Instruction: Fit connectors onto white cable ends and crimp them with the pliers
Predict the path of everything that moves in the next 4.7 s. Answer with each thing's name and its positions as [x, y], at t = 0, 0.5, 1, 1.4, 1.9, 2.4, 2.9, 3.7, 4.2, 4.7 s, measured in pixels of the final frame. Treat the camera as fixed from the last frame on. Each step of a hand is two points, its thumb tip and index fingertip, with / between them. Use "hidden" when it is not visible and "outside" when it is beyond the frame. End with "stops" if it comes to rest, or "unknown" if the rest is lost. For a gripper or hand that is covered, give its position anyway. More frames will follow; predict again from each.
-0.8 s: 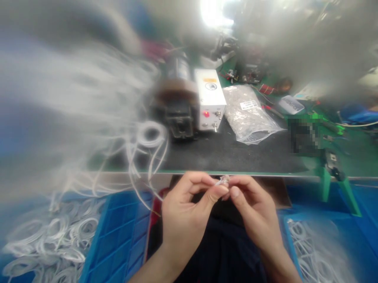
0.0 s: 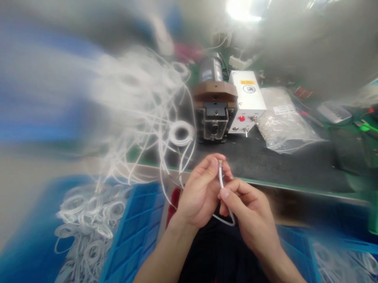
coiled white cable with connector: [181, 134] [179, 132] [179, 131] [179, 131] [180, 132] [180, 132] [180, 133] [180, 133] [182, 160] [251, 191]
left hand: [217, 159]/[222, 158] [215, 160]/[220, 161] [211, 158]/[217, 161] [209, 158]/[215, 160] [199, 167]/[199, 163] [198, 168]/[199, 165] [197, 169]/[199, 166] [189, 155]/[187, 147] [187, 178]/[187, 171] [241, 209]/[247, 204]
right hand: [220, 189]/[222, 204] [214, 179]/[215, 190] [211, 177]/[213, 187] [210, 177]/[211, 189] [212, 153]/[216, 165] [210, 147]/[214, 159] [211, 140]/[213, 151] [210, 145]/[213, 156] [243, 180]/[239, 193] [308, 208]/[297, 210]

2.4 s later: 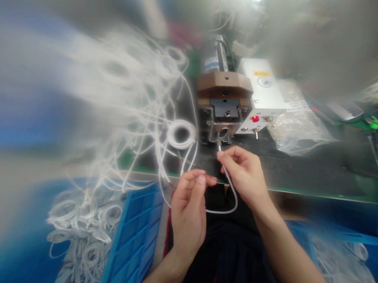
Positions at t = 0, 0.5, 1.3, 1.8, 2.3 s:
coiled white cable with connector: [181, 134] [181, 135] [181, 135] [186, 171] [269, 206]
left hand: [204, 176]/[204, 173] [202, 177]/[205, 173] [194, 162]/[191, 152] [193, 190]/[193, 183] [255, 223]/[263, 219]
right hand: [217, 151]/[221, 164] [217, 143]/[219, 155] [217, 148]/[219, 159] [261, 194]/[254, 207] [341, 231]/[322, 228]

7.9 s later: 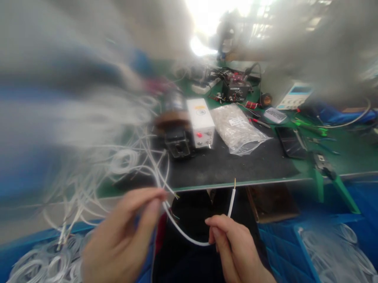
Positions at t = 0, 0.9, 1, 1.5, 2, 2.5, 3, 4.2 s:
coiled white cable with stripped end: [125, 161] [133, 164] [133, 164] [132, 164] [133, 164] [132, 164] [126, 165] [127, 164]
right hand: [216, 232]/[205, 226] [233, 213]/[231, 215] [232, 213]/[232, 217] [233, 212]/[234, 219] [235, 214]/[236, 221] [234, 215]/[233, 218] [219, 227]/[217, 235] [222, 227]/[217, 238]

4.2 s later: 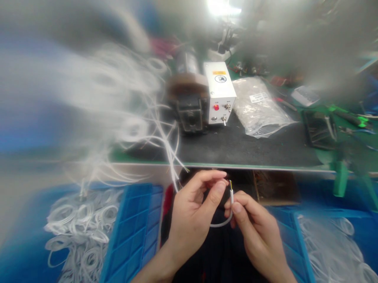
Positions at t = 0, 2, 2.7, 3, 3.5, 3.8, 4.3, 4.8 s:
left hand: [223, 183]/[225, 177] [201, 197]/[205, 189] [231, 182]/[232, 176] [233, 181]/[233, 183] [229, 177]/[228, 185] [229, 178]/[228, 185] [227, 178]/[227, 188] [237, 196]/[241, 195]

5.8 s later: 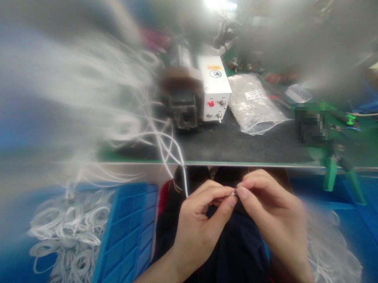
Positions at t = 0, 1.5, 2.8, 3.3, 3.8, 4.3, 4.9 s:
left hand: [235, 199]/[241, 196] [235, 199]/[239, 199] [237, 204]/[240, 207] [234, 199]/[238, 199] [233, 200]/[240, 195] [228, 194]/[234, 194] [228, 196]/[233, 195]
right hand: [239, 187]/[240, 194] [238, 188]/[240, 197] [238, 190]/[242, 198] [240, 190]/[243, 186] [237, 196]/[236, 198] [236, 191]/[233, 188] [235, 186]/[236, 192]

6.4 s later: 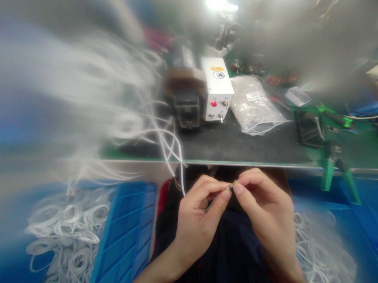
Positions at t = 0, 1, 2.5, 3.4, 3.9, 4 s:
right hand: [236, 185]/[237, 192] [229, 194]/[231, 196] [232, 184]/[230, 185] [235, 183]/[235, 191] [234, 188]/[229, 186] [235, 186]/[230, 185]

